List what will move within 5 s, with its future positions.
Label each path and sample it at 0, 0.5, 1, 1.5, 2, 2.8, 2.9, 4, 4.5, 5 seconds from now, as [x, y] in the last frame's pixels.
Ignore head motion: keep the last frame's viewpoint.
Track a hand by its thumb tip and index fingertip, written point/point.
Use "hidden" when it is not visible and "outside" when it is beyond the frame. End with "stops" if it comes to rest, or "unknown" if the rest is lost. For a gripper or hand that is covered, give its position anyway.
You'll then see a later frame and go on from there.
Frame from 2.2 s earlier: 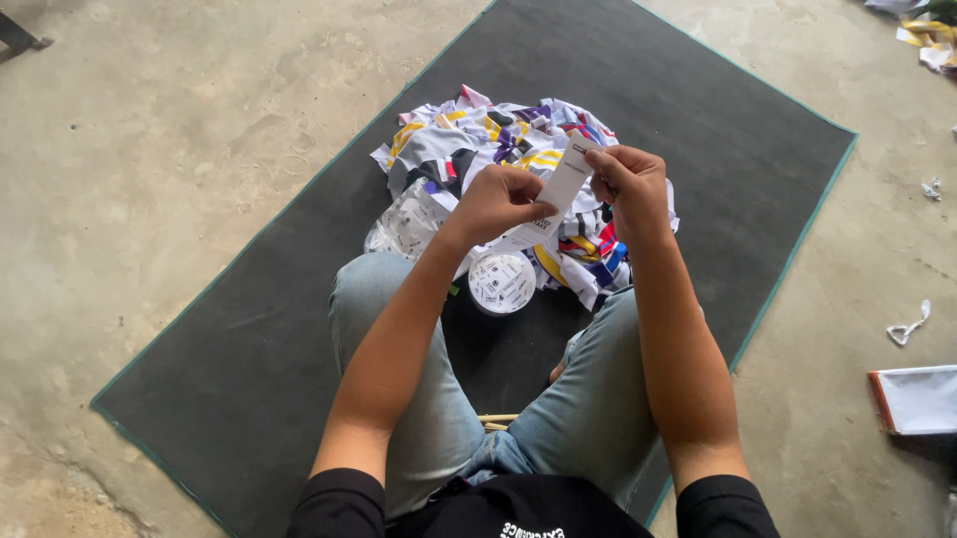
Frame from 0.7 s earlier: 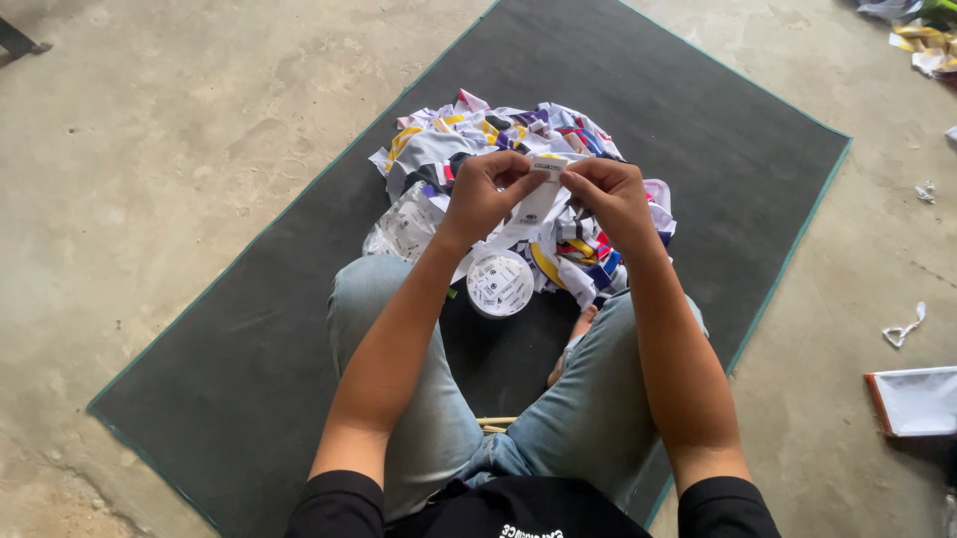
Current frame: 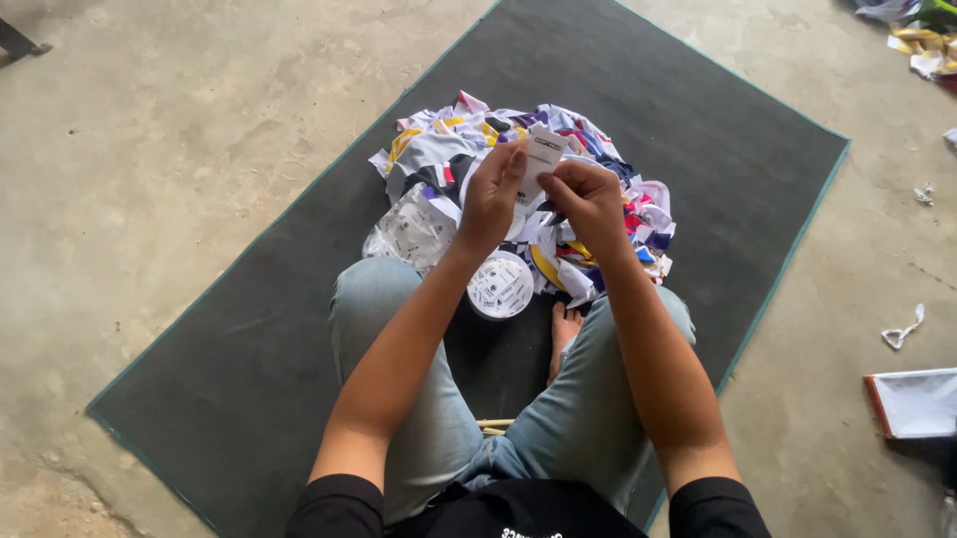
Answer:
long white printed label ribbon: [531, 179] [543, 152] [523, 144] [527, 141] [479, 185] [420, 191] [417, 188] [450, 168] [530, 133] [523, 145]
red and black thread snips: hidden hidden [520, 178] hidden hidden hidden hidden hidden [602, 106] [624, 110]
left hand: [521, 150]/[538, 155] [535, 141]/[540, 155] [529, 149]/[514, 149] [537, 149]/[516, 151] [487, 101]/[481, 121] [426, 116]/[409, 134] [427, 119]/[410, 135] [485, 99]/[475, 106] [538, 126]/[547, 130] [519, 120]/[530, 118]
right hand: [541, 176]/[538, 179] [542, 162]/[539, 171] [524, 151]/[515, 153] [531, 152]/[521, 155] [570, 244]/[571, 248] [521, 285]/[516, 289] [518, 288]/[513, 291] [485, 260]/[496, 251] [585, 69]/[546, 70] [612, 72]/[571, 65]

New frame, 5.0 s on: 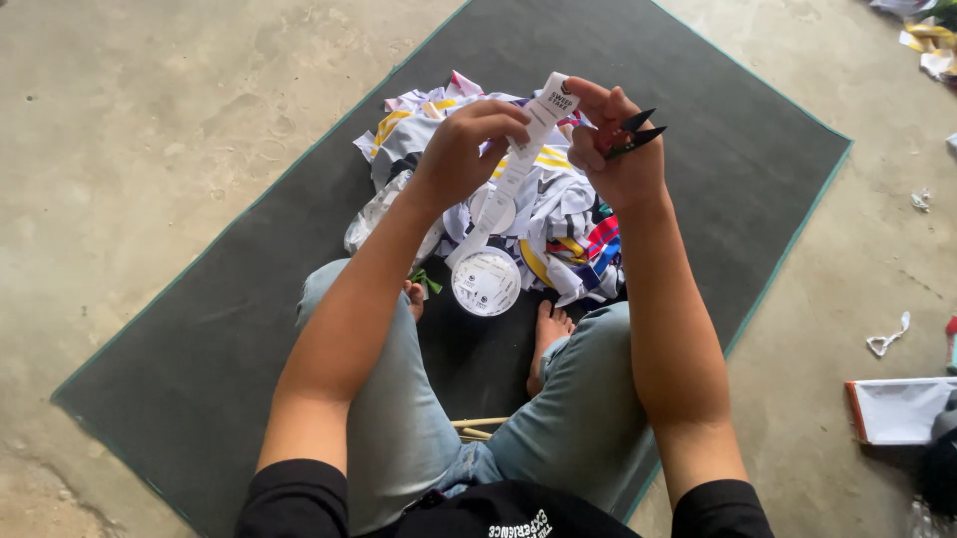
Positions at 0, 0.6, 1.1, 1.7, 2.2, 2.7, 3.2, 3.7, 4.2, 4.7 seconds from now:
long white printed label ribbon: [514, 167] [512, 174] [494, 193] [472, 181] [452, 227] [467, 219] [476, 225] [469, 205] [501, 207] [518, 204]
red and black thread snips: [627, 136] [593, 166] [583, 155] [583, 142] [600, 156] [583, 153] [544, 165] [547, 129] [559, 147] [583, 144]
left hand: [512, 139]/[524, 139] [508, 147]/[524, 139] [516, 146]/[523, 135] [487, 125]/[486, 106] [476, 133]/[488, 129] [501, 144]/[506, 133] [535, 174]/[535, 150] [512, 158]/[522, 118] [510, 168]/[525, 126] [522, 185]/[536, 130]
right hand: [615, 94]/[570, 82] [579, 133]/[544, 117] [571, 118]/[538, 115] [585, 150]/[580, 160] [613, 126]/[590, 157] [597, 135]/[587, 149] [556, 153]/[544, 157] [522, 145]/[525, 147] [552, 166]/[552, 168] [575, 182]/[573, 159]

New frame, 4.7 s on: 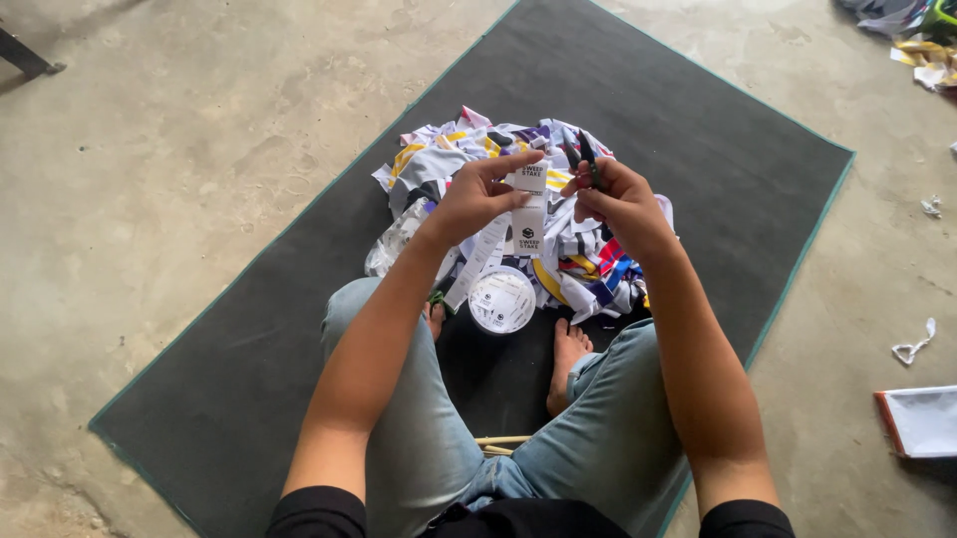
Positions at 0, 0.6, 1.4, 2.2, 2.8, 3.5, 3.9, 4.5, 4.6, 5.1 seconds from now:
red and black thread snips: [585, 160] [608, 166] [612, 173] hidden hidden hidden hidden hidden hidden hidden
right hand: [579, 195]/[576, 174] [607, 182]/[600, 168] [590, 162]/[598, 172] [577, 160]/[594, 168] [610, 162]/[607, 168] [596, 170]/[594, 170] [593, 170]/[591, 170] stops

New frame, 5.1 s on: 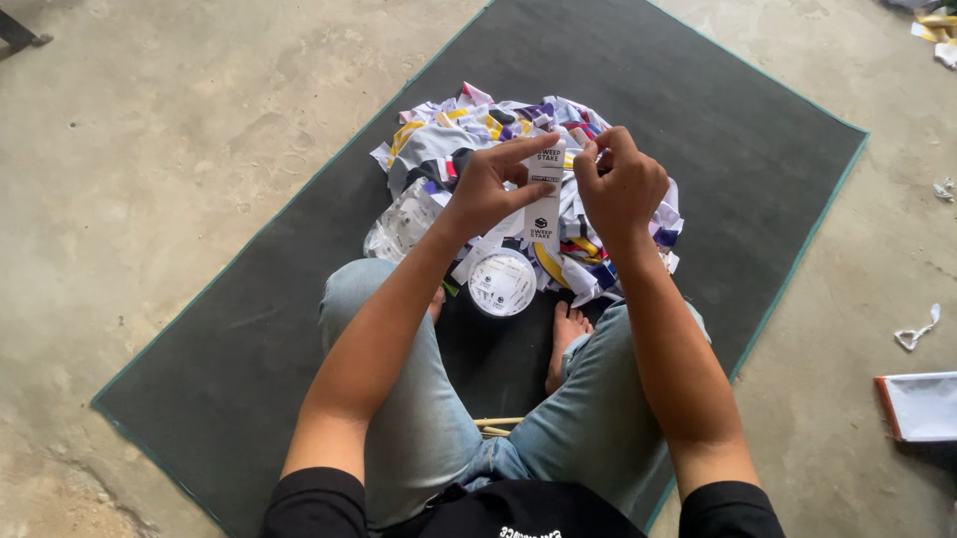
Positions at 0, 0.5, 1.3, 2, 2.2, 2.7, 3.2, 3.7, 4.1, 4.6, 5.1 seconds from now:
long white printed label ribbon: [541, 209] [542, 209] [543, 211] [542, 211] [543, 211] [540, 209] [538, 209] [538, 217] [535, 214] [489, 216] [474, 219]
red and black thread snips: hidden hidden hidden hidden hidden hidden [586, 185] [568, 200] [570, 199] [571, 187] [546, 230]
left hand: [551, 189]/[555, 129] [551, 189]/[555, 129] [553, 193]/[558, 133] [553, 191]/[557, 133] [554, 191]/[558, 133] [548, 188]/[550, 125] [549, 187]/[557, 127] [555, 196]/[565, 135] [544, 181]/[551, 129] [525, 147]/[526, 123] [506, 128]/[514, 125]
right hand: [595, 149]/[596, 153] [596, 149]/[595, 156] [585, 151]/[584, 159] [586, 150]/[584, 162] [585, 149]/[584, 163] [609, 144]/[603, 153] [583, 165]/[570, 167] [562, 181]/[558, 189] [567, 180]/[561, 187] [574, 170]/[568, 177] [544, 199]/[552, 203]

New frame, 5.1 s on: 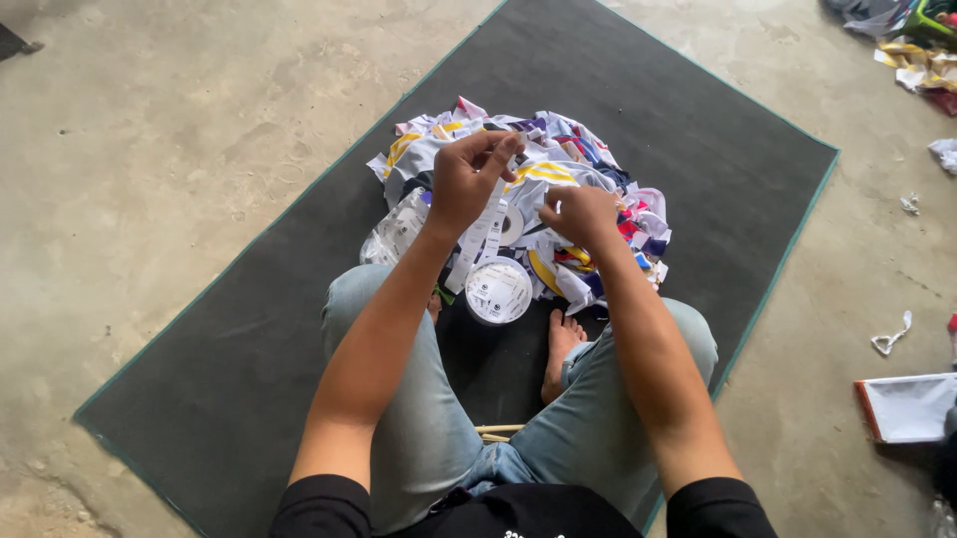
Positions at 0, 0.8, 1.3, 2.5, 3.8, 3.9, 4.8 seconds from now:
long white printed label ribbon: [481, 224] [481, 225] [476, 228] [485, 215] [469, 242] [537, 175] [536, 161]
red and black thread snips: [544, 239] [518, 281] [507, 260] hidden [545, 220] [586, 184] [640, 137]
left hand: [514, 137]/[521, 135] [501, 129]/[507, 128] [503, 131]/[509, 131] [512, 140]/[505, 122] [528, 197]/[541, 181] [535, 204]/[546, 185] [481, 216]/[468, 200]
right hand: [543, 208]/[551, 212] [525, 274]/[526, 279] [509, 261]/[506, 262] [499, 297]/[500, 288] [548, 186]/[529, 158] [574, 156]/[552, 121] [638, 110]/[595, 108]

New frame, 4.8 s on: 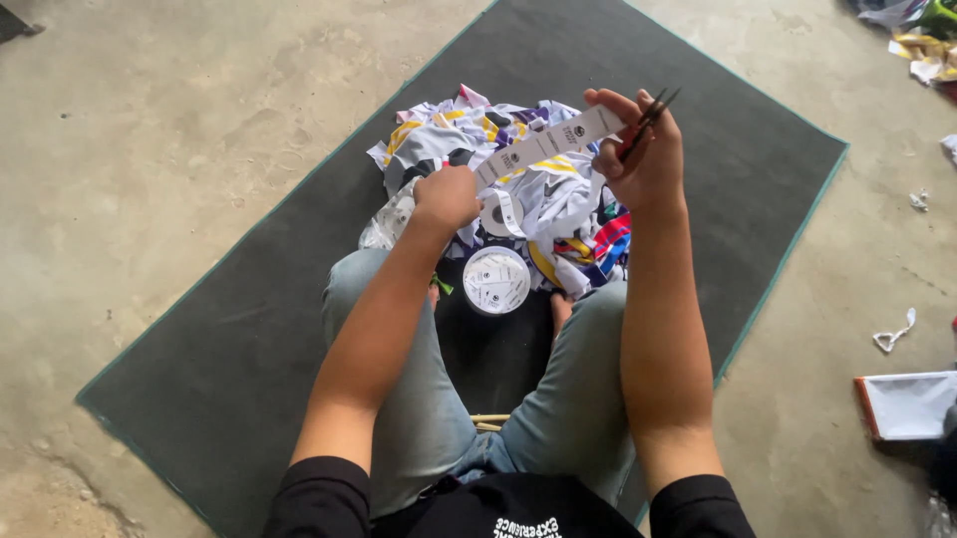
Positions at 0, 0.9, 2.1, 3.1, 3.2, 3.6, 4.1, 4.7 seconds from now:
long white printed label ribbon: [535, 149] [525, 194] [510, 193] [504, 184] [500, 163] [505, 209] [506, 161] [544, 201]
red and black thread snips: [641, 126] [567, 167] [542, 191] [553, 198] [549, 203] [553, 188] [571, 169] [568, 192]
left hand: [480, 206]/[467, 189] [537, 175]/[529, 133] [516, 150]/[521, 134] [515, 143]/[519, 134] [493, 119]/[494, 109] [533, 157]/[539, 156] [512, 144]/[511, 113] [538, 166]/[548, 135]
right hand: [640, 97]/[596, 95] [554, 131]/[531, 164] [517, 153]/[529, 192] [535, 160]/[522, 203] [533, 167]/[512, 212] [528, 144]/[519, 189] [566, 132]/[538, 157] [552, 200]/[554, 212]

